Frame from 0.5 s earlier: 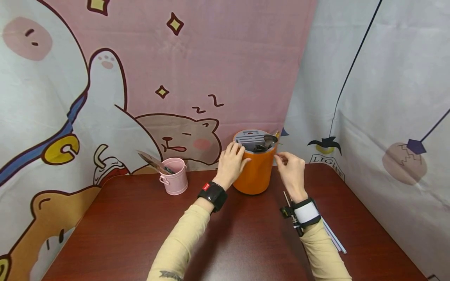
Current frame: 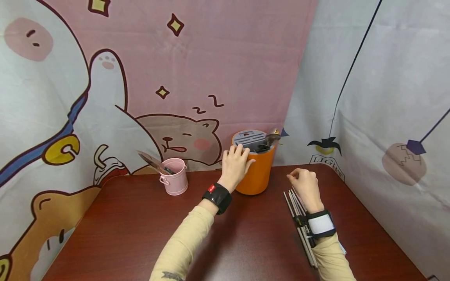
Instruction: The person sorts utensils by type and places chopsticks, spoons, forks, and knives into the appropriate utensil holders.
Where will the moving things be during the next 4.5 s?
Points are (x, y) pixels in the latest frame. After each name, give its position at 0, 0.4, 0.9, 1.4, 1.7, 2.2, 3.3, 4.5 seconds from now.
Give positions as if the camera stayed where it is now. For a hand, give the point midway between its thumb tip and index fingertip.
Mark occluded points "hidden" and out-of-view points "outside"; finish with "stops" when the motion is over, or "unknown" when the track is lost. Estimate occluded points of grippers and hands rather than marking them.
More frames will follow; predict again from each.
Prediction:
pair of pale green chopsticks: (297, 224) (297, 224) (297, 224) (297, 224) (304, 223) (297, 219) (292, 187) (301, 161)
right hand: (290, 178) (297, 205) (296, 215) (295, 215) (295, 216) (288, 213) (290, 183) (298, 159)

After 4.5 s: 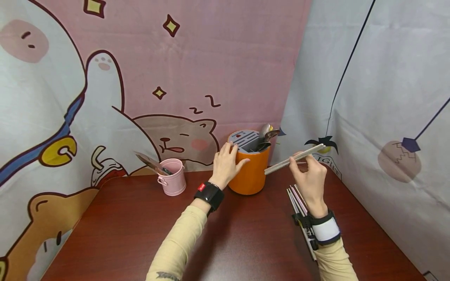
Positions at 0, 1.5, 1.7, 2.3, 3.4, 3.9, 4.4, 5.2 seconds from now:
pair of pale green chopsticks: (295, 159) (257, 137) (253, 137) (248, 142) stops
right hand: (294, 158) (254, 141) (251, 143) (247, 145) (278, 159) (293, 187) (301, 212) (295, 214)

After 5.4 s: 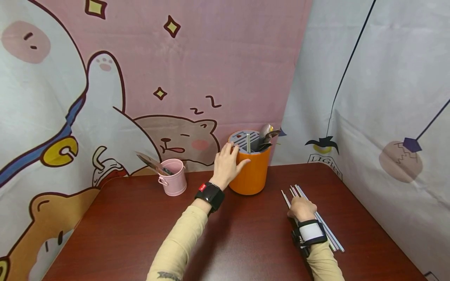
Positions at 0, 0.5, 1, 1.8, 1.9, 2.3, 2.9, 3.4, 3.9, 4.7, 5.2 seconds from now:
pair of lilac and green chopsticks: (295, 218) (292, 218) (292, 218) (284, 187) (282, 183) (284, 184) (289, 164) (294, 147) (275, 142) (253, 139) (244, 140)
right hand: (293, 215) (292, 218) (292, 218) (283, 181) (282, 180) (282, 184) (286, 165) (286, 145) (269, 141) (251, 144) (248, 148)

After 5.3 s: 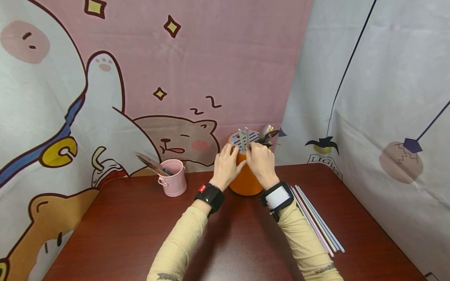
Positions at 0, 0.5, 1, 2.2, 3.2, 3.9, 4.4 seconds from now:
pair of pastel lilac chopsticks: (311, 222) (311, 222) (311, 222) (311, 222) (302, 216) (298, 214) (295, 192)
right hand: (248, 148) (249, 148) (265, 157) (305, 208) (298, 213) (296, 210) (295, 192)

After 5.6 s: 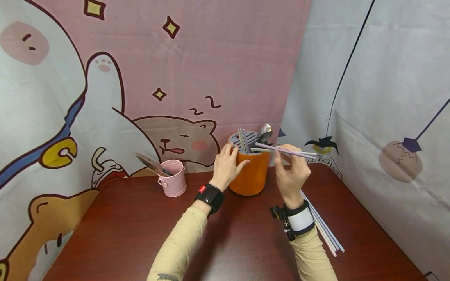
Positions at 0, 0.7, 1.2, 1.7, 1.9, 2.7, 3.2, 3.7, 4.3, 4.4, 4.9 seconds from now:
pair of pastel lilac chopsticks: (284, 151) (258, 139) (247, 140) stops
pair of pink chopsticks: (318, 226) (318, 226) (318, 226) (318, 226) (318, 226) (318, 226) (318, 226) (318, 226) (308, 212) (308, 213) (308, 217)
right hand: (278, 148) (253, 144) (249, 146) (254, 150) (259, 159) (279, 176) (303, 196) (313, 206) (311, 207) (310, 207) (302, 213)

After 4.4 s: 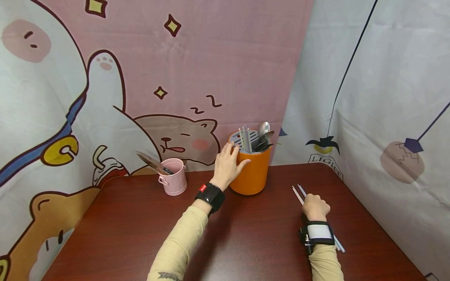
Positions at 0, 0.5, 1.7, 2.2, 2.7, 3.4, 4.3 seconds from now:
pair of pink chopsticks: (308, 213) (307, 216) (302, 205) (304, 191) (307, 174) (332, 172) (301, 152)
right hand: (310, 207) (303, 213) (298, 204) (297, 185) (296, 172) (308, 164) (287, 146)

